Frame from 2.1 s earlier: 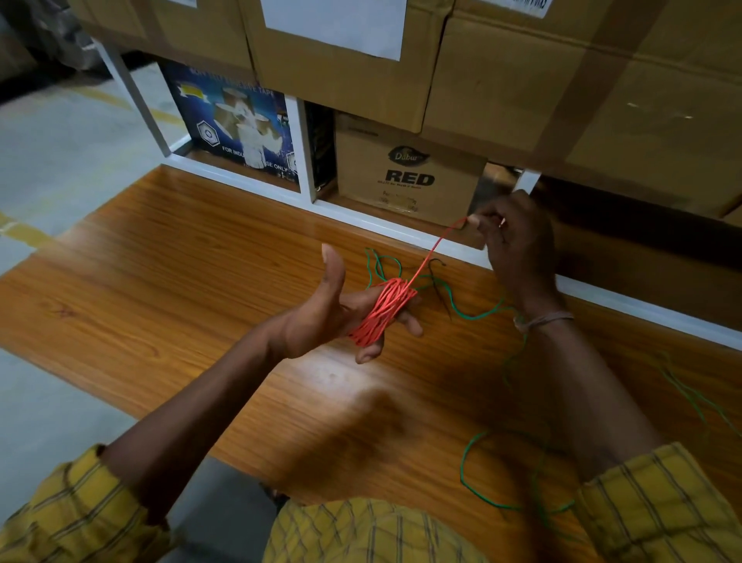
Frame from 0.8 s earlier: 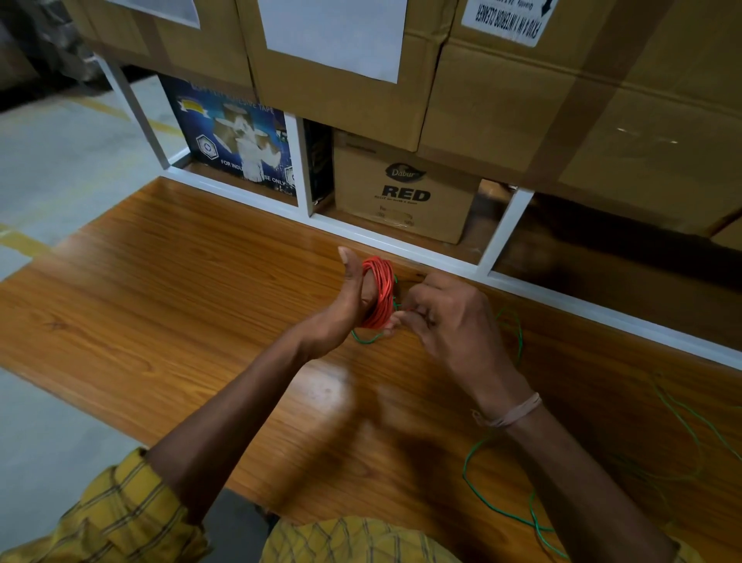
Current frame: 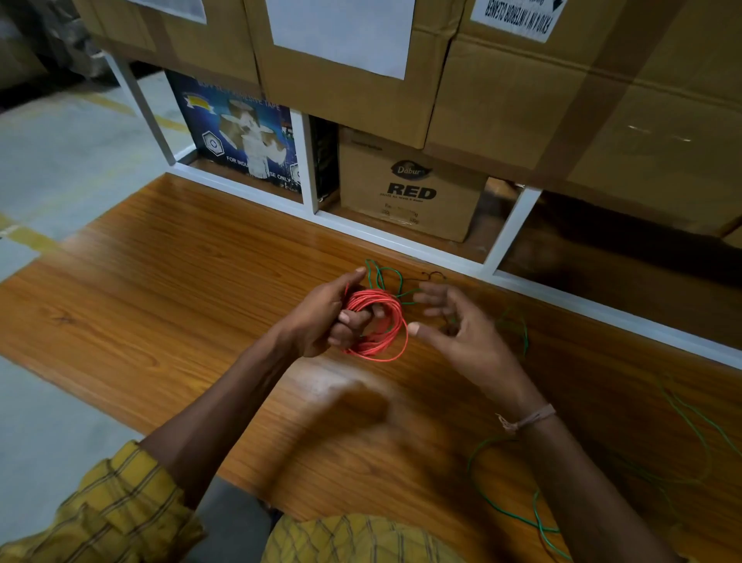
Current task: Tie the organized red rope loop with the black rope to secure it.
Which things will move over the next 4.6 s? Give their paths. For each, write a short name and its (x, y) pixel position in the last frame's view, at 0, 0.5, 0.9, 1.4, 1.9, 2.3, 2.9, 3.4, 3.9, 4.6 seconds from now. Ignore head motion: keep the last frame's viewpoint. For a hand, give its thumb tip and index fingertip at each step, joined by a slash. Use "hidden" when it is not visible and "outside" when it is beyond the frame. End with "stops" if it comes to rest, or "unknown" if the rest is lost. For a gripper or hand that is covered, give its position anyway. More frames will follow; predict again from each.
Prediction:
red rope: (377, 324) (380, 333) (393, 327) (387, 311) (383, 312) (388, 315) (398, 314) (405, 328) (405, 327) (408, 335)
black tie cord: (436, 279) (436, 279) (436, 279) (436, 279) (429, 280) (424, 276) (413, 290) (413, 286) (413, 283) (427, 291)
green rope: (400, 287) (400, 287) (400, 287) (400, 287) (436, 323) (446, 347) stops
left hand: (364, 270)/(381, 315) (376, 281)/(371, 302) (382, 270)/(383, 304) (376, 275)/(374, 296) (370, 275)/(367, 295) (378, 277)/(375, 299) (385, 273)/(388, 297) (403, 279)/(399, 304) (404, 288)/(408, 292) (415, 296)/(417, 300)
right hand: (409, 329)/(416, 290) (398, 339)/(406, 315) (408, 326)/(413, 319) (451, 297)/(445, 285) (424, 324)/(434, 333) (431, 298)/(438, 305) (447, 312)/(438, 308) (431, 315)/(425, 318) (431, 319)/(429, 315) (448, 292)/(470, 241)

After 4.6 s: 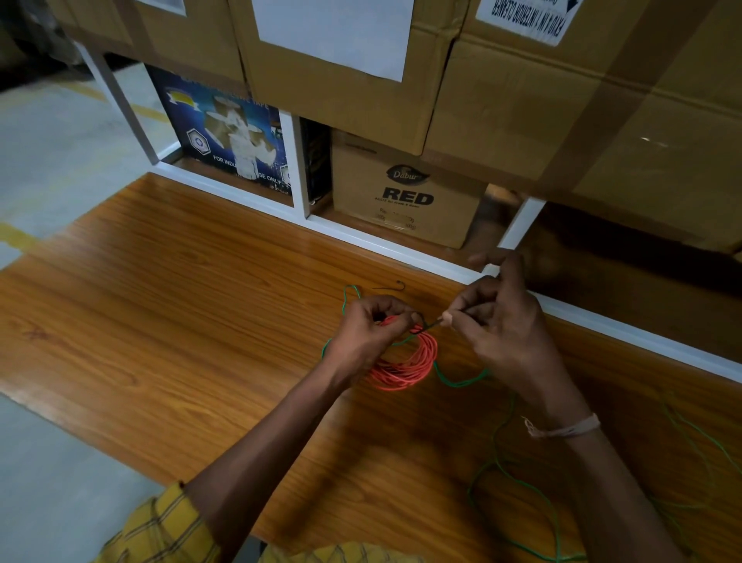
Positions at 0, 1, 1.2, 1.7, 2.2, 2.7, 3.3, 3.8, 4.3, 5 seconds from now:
red rope: (405, 356) (400, 366) (400, 366) (402, 367) (403, 367) (402, 369) (399, 382) (399, 392) (393, 384) (393, 410)
black tie cord: (428, 326) (419, 353) (419, 354) (420, 355) (422, 356) (421, 358) (427, 365) (414, 372) (406, 371) (432, 334)
left hand: (412, 315)/(414, 318) (403, 315)/(405, 315) (402, 315)/(405, 314) (404, 319)/(407, 317) (407, 320)/(410, 319) (410, 322)/(412, 322) (418, 345)/(423, 338) (418, 341)/(423, 347) (421, 339)/(417, 347) (414, 363)/(411, 370)
right hand: (448, 315)/(472, 262) (433, 328)/(426, 324) (432, 328)/(425, 324) (435, 328)/(429, 324) (437, 330)/(432, 325) (437, 330)/(431, 327) (447, 323)/(444, 314) (434, 328)/(437, 331) (431, 319)/(432, 325) (450, 308)/(447, 302)

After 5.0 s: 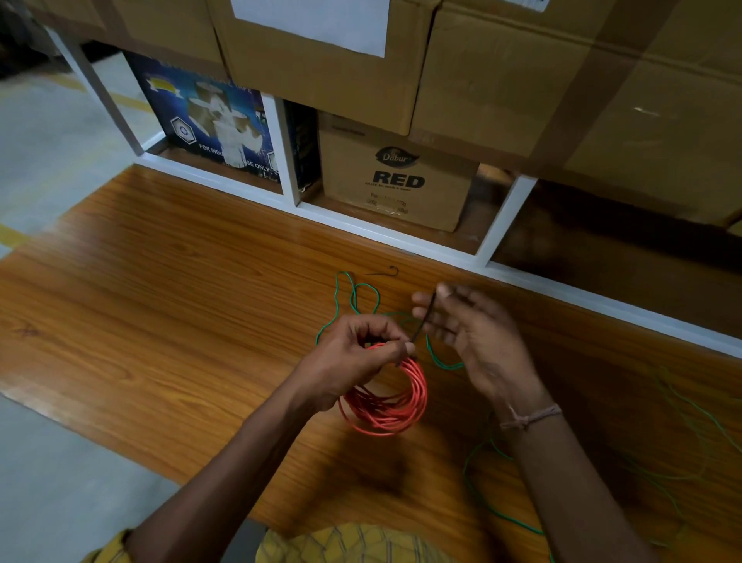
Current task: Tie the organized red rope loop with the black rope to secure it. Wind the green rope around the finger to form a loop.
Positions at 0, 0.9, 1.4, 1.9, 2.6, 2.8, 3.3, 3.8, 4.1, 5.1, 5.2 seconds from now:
red rope: (386, 395) (401, 335) (444, 271) stops
black tie cord: (424, 318) (405, 268) (448, 255) (459, 248) stops
green rope: (438, 361) (438, 361) (438, 361) (438, 361) (345, 369) (317, 383) (302, 420) (408, 433) (420, 428) (320, 365) (306, 373)
left hand: (405, 347)/(402, 354) (406, 287)/(402, 301) (407, 208)/(413, 245) (362, 317)/(367, 316) (323, 413)/(332, 401) (291, 416)/(296, 405) (274, 395)/(268, 382) (400, 399)/(387, 382) (406, 399)/(400, 407) (268, 317)/(273, 324) (273, 321)/(276, 327)
right hand: (440, 291)/(437, 284) (430, 296)/(417, 303) (447, 274)/(453, 269) (463, 322)/(479, 303) (404, 378)/(396, 353) (370, 395)/(368, 367) (315, 424)/(318, 375) (450, 419)/(441, 405) (421, 426)/(433, 419) (459, 406)/(459, 393) (445, 397)/(446, 371)

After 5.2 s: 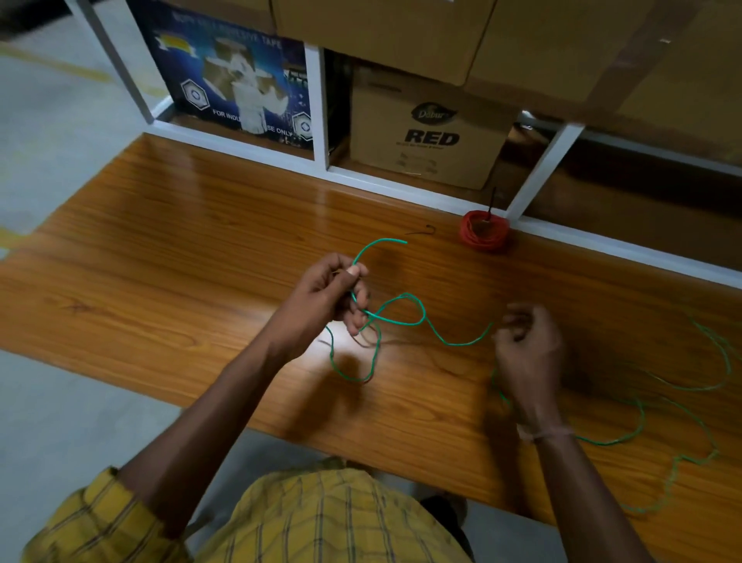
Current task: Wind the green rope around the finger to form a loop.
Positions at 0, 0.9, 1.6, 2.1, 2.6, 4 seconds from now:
green rope: (415, 310) (399, 354) (342, 336) (424, 309) (366, 315) (356, 308)
left hand: (358, 271)/(362, 276) (356, 309)/(358, 312) (340, 257)/(351, 242) (356, 306)/(371, 305) (338, 298)/(376, 297) (330, 294)/(330, 312)
right hand: (510, 334)/(509, 310) (424, 271)/(411, 304) (360, 346)/(353, 364) (445, 321)/(414, 289) (398, 293)/(383, 309) (388, 300)/(382, 304)

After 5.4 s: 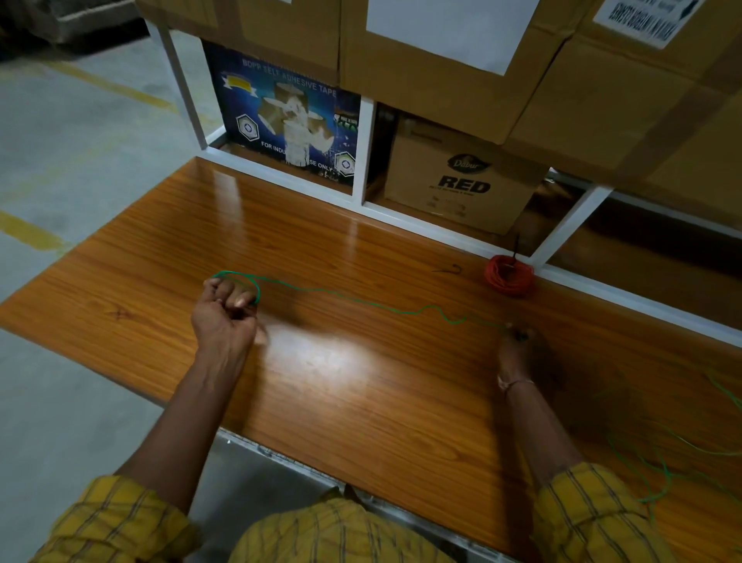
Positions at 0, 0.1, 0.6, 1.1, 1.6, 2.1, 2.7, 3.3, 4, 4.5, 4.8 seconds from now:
green rope: (359, 302) (359, 302) (378, 308) (383, 305) (344, 292) (327, 308) (357, 325) (344, 321) (370, 339) (360, 297) (356, 309)
left hand: (225, 281)/(216, 293) (220, 276)/(212, 289) (279, 280)/(269, 294) (298, 283)/(298, 290) (317, 276)/(322, 284) (323, 270)/(330, 271) (354, 317)/(383, 326) (342, 293)/(356, 290) (375, 325)/(397, 337) (358, 282)/(386, 274) (356, 292)/(368, 278)
right hand: (518, 323)/(515, 330) (523, 327)/(519, 333) (490, 315)/(486, 330) (468, 304)/(476, 305) (363, 293)/(353, 286) (344, 355)/(342, 356) (385, 281)/(396, 290) (357, 379)/(361, 393) (399, 301)/(409, 309) (380, 342)/(371, 357) (373, 381)/(374, 379)

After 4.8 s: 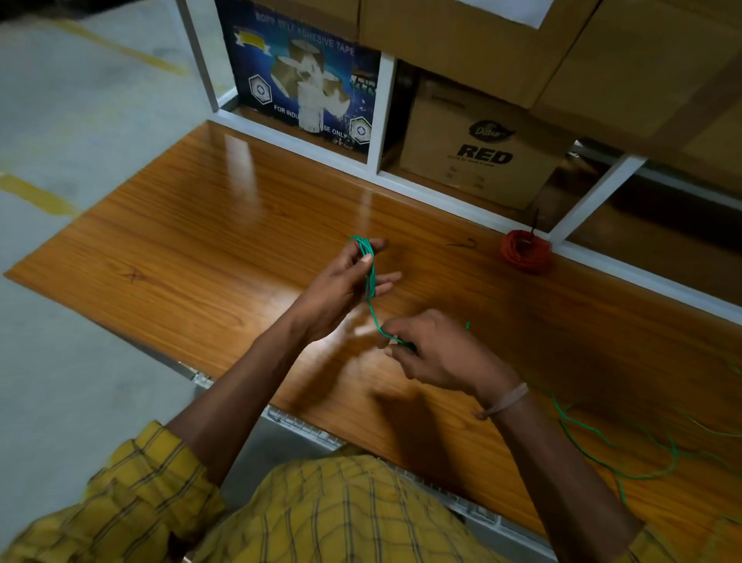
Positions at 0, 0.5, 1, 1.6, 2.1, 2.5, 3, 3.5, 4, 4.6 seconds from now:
green rope: (370, 276) (382, 295) (373, 289) (357, 293) (369, 310) (330, 274) (341, 301) (354, 327) (337, 281) (357, 323)
left hand: (370, 259)/(383, 246) (385, 295)/(401, 297) (372, 284)/(404, 278) (358, 280)/(372, 275) (365, 307)/(395, 309) (326, 257)/(353, 252) (343, 292)/(356, 288) (356, 314)/(381, 322) (332, 261)/(357, 260) (365, 309)/(380, 312)
right hand: (386, 348)/(386, 346) (420, 263)/(425, 265) (397, 287)/(395, 304) (382, 326)/(382, 339) (411, 244)/(415, 253) (373, 331)/(367, 339) (402, 305)/(406, 315) (408, 261)/(413, 267) (351, 360)/(349, 366) (411, 278)/(414, 284)

